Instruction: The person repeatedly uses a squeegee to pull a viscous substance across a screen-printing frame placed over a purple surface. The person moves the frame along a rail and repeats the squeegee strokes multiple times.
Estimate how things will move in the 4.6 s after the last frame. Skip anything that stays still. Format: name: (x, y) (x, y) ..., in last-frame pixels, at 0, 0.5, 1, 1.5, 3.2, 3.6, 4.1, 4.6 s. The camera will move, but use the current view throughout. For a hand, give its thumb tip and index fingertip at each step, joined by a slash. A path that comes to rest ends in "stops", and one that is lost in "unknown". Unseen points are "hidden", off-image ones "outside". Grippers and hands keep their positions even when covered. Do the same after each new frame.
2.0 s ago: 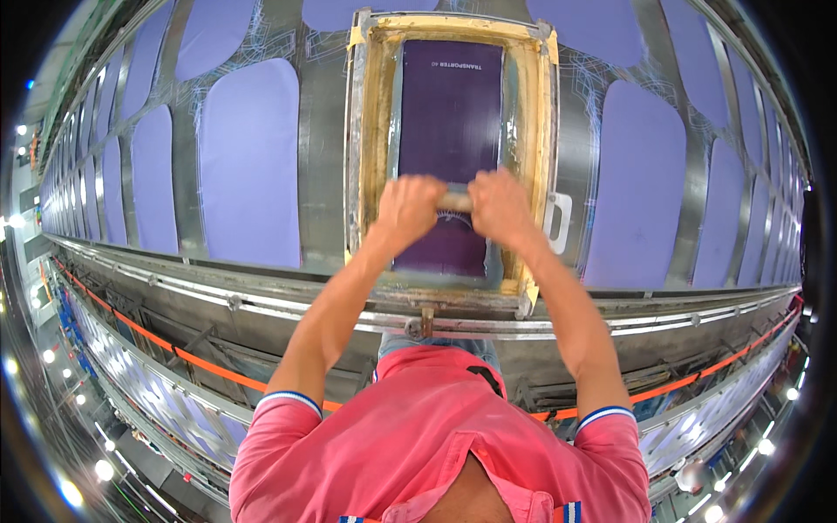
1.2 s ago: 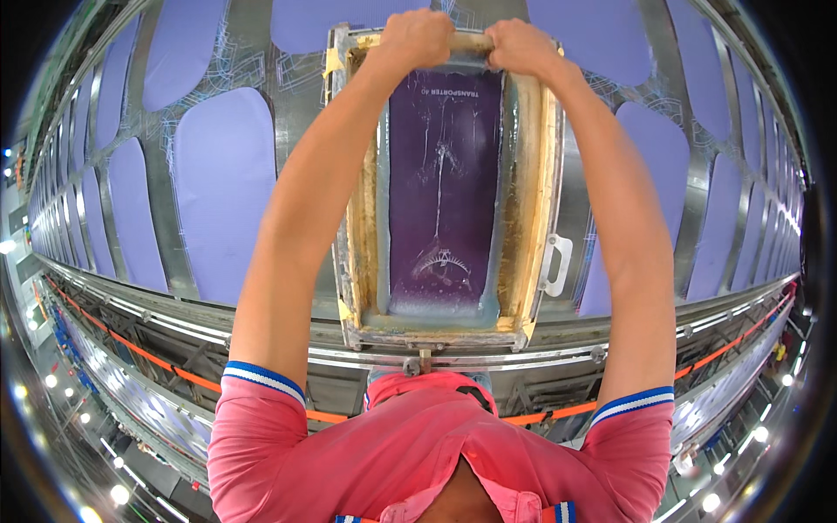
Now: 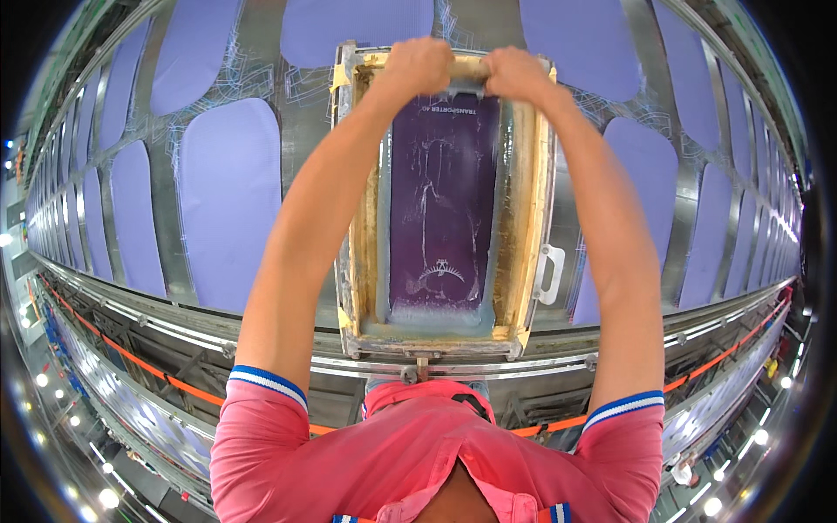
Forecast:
wooden-handled squeegee: (468, 67) (447, 231) (448, 292) (451, 273) (468, 305) (455, 307) (448, 318) (437, 340)
screen-printing frame with purple mesh: (443, 203) (443, 203) (443, 203) (443, 203) (459, 212) (451, 199) (449, 200) (442, 210)
left hand: (432, 76)/(441, 71) (419, 233)/(431, 226) (346, 338)/(342, 337) (380, 374)/(383, 375) (441, 310)/(443, 305) (431, 317)/(433, 309) (423, 320)/(424, 318) (433, 342)/(427, 332)
right hand: (492, 88)/(491, 82) (474, 231)/(472, 231) (473, 306)/(471, 292) (478, 292)/(481, 278) (572, 209)/(569, 212) (569, 220)/(564, 219) (558, 224)/(552, 225) (550, 220)/(546, 216)

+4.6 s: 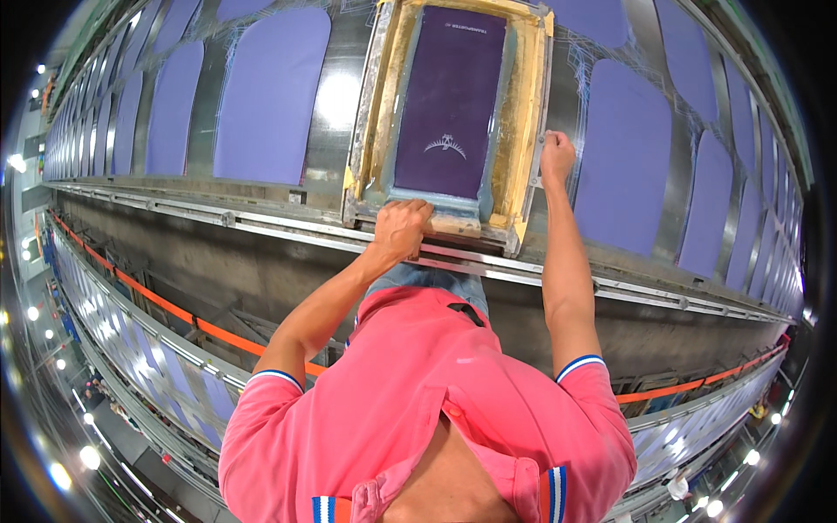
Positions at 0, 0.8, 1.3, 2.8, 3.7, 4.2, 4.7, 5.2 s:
wooden-handled squeegee: (435, 224) (476, 0) (450, 116) (431, 201) (459, 76) (433, 202) (390, 194) (273, 189)
screen-printing frame with purple mesh: (450, 107) (449, 99) (449, 99) (449, 99) (449, 99) (449, 99) (404, 87) (304, 90)
left hand: (432, 226)/(426, 211) outside (426, 114)/(432, 112) (410, 194)/(418, 190) (434, 73)/(442, 73) (417, 194)/(426, 187) (361, 191)/(377, 181) (257, 188)/(270, 178)
right hand: (550, 132)/(547, 134) (500, 11)/(495, 6) (474, 119)/(473, 116) (457, 201)/(454, 196) (481, 82)/(479, 79) (523, 141)/(538, 133) (515, 107)/(517, 113) (393, 102)/(401, 108)

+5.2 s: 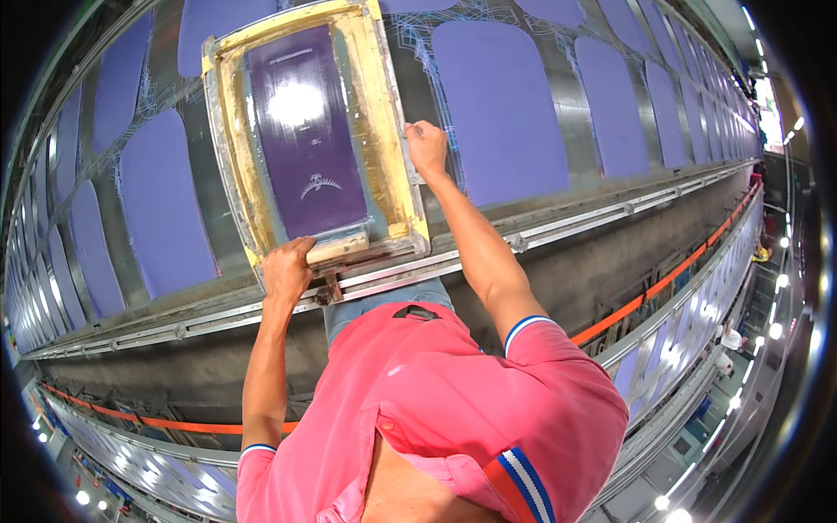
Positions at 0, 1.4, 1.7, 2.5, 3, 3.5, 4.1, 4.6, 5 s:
wooden-handled squeegee: (323, 252) (308, 120) (330, 242) (301, 79) (325, 215) (299, 28) (333, 248) (332, 240) (247, 259)
screen-printing frame with purple mesh: (309, 137) (304, 138) (304, 138) (304, 138) (304, 138) (304, 138) (304, 138) (304, 144) (219, 162)
left hand: (304, 259)/(314, 243) (284, 129)/(294, 120) (307, 242)/(318, 231) (279, 89)/(285, 84) (302, 220)/(309, 213) (274, 40)/(283, 34) (313, 248)/(318, 239) (317, 253)/(319, 242) (238, 268)/(239, 258)
right hand: (407, 123)/(412, 127) (328, 112)/(327, 112) (351, 229)/(349, 226) (322, 74)/(319, 72) (347, 206)/(344, 203) (322, 30)/(316, 28) (350, 246)/(348, 230) (414, 111)/(413, 117) (311, 134)/(315, 130)

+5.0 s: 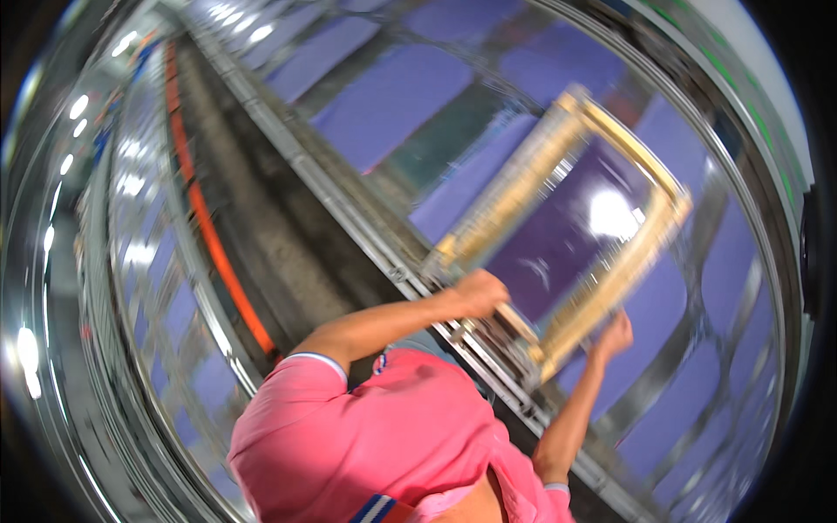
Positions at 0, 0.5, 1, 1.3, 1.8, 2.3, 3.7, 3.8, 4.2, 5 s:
wooden-handled squeegee: (505, 314) (470, 286) (558, 186) (616, 141) (561, 197) (525, 230) (584, 174) (606, 151) (586, 169) (471, 282)
screen-printing frame with purple mesh: (568, 235) (546, 208) stops
left hand: (489, 307)/(499, 303) (454, 270)/(465, 272) (546, 176)/(553, 177) (592, 131)/(599, 136) (543, 181)/(551, 187) (508, 210)/(522, 220) (562, 158)/(574, 165) (584, 137)/(595, 143) (568, 153)/(579, 161) (455, 266)/(474, 267)
right hand: (621, 312)/(620, 308) (607, 285)/(600, 291) (617, 263)/(626, 268) (632, 154)/(643, 149) (578, 213)/(577, 209) (545, 249)/(543, 246) (595, 191)/(596, 190) (614, 169)/(615, 166) (601, 186)/(600, 182) (616, 282)/(611, 288)

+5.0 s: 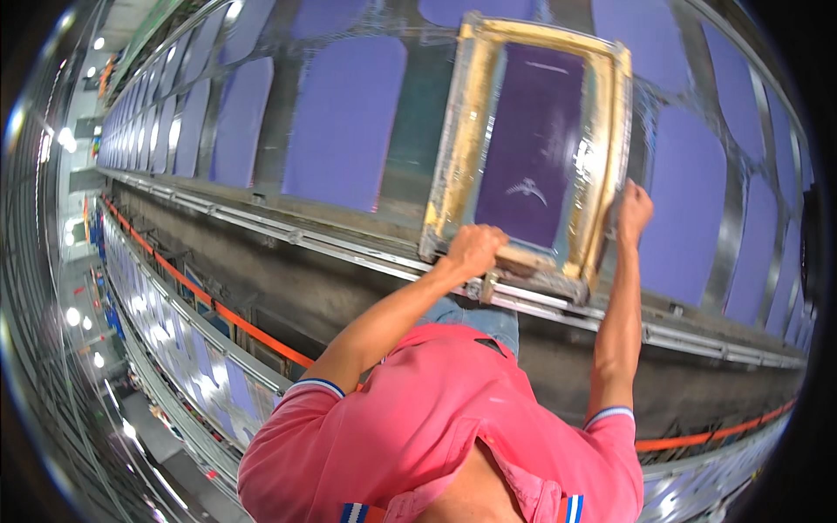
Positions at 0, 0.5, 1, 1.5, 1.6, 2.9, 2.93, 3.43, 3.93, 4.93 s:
wooden-handled squeegee: (507, 255) (362, 211) (346, 219) (388, 60) (401, 38) (385, 51) (390, 42) (372, 100) (355, 153) (345, 200)
screen-printing frame with purple mesh: (530, 150) (382, 111) (370, 119) (363, 111) stops
left hand: (485, 250)/(502, 240) (347, 211)/(365, 200) (332, 215)/(346, 204) (373, 61)/(383, 58) (379, 41)/(390, 38) (368, 54)/(378, 53) (371, 45)/(380, 44) (356, 98)/(366, 98) (339, 154)/(354, 148) (330, 196)/(346, 187)
right hand: (630, 179)/(628, 184) (488, 133)/(490, 141) (467, 135)/(472, 143) (432, 75)/(449, 65) (409, 38)/(422, 24) (397, 62)/(402, 56) (401, 53)/(406, 45) (391, 101)/(392, 101) (372, 156)/(376, 156) (358, 199)/(363, 193)

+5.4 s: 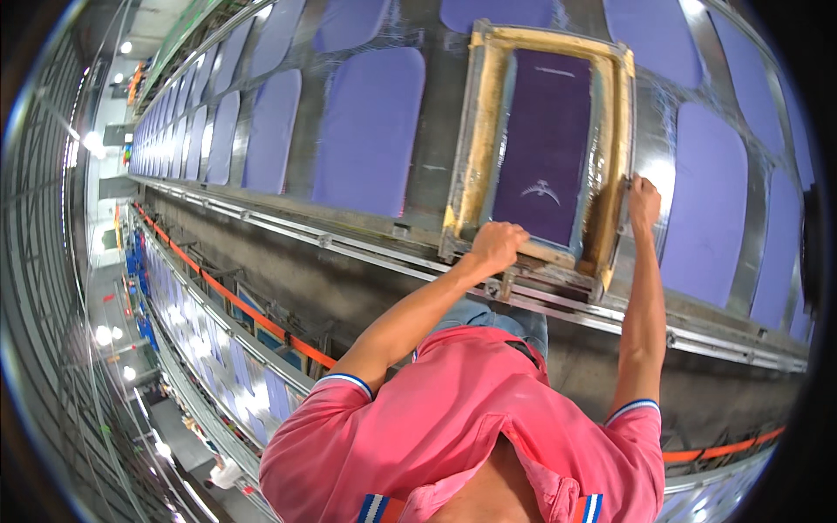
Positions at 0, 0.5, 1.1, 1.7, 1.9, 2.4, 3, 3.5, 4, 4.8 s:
wooden-handled squeegee: (528, 248) (418, 227) (359, 226) (400, 58) (396, 38) (370, 178) (393, 64) (384, 113) (371, 174) (387, 105)
screen-printing frame with purple mesh: (543, 154) (425, 123) (381, 133) stops
left hand: (510, 245)/(525, 235) (399, 227)/(415, 210) (344, 222)/(356, 210) (382, 63)/(387, 61) (381, 42)/(388, 40) (357, 176)/(363, 174) (373, 70)/(379, 67) (366, 115)/(374, 114) (356, 174)/(363, 173) (368, 107)/(380, 104)
right hand: (637, 171)/(637, 180) (533, 138)/(538, 143) (461, 138)/(468, 142) (406, 51)/(415, 40) (403, 41)/(406, 34) (385, 178)/(384, 175) (408, 66)/(409, 65) (401, 112)/(400, 111) (387, 175)/(387, 174) (404, 106)/(403, 105)

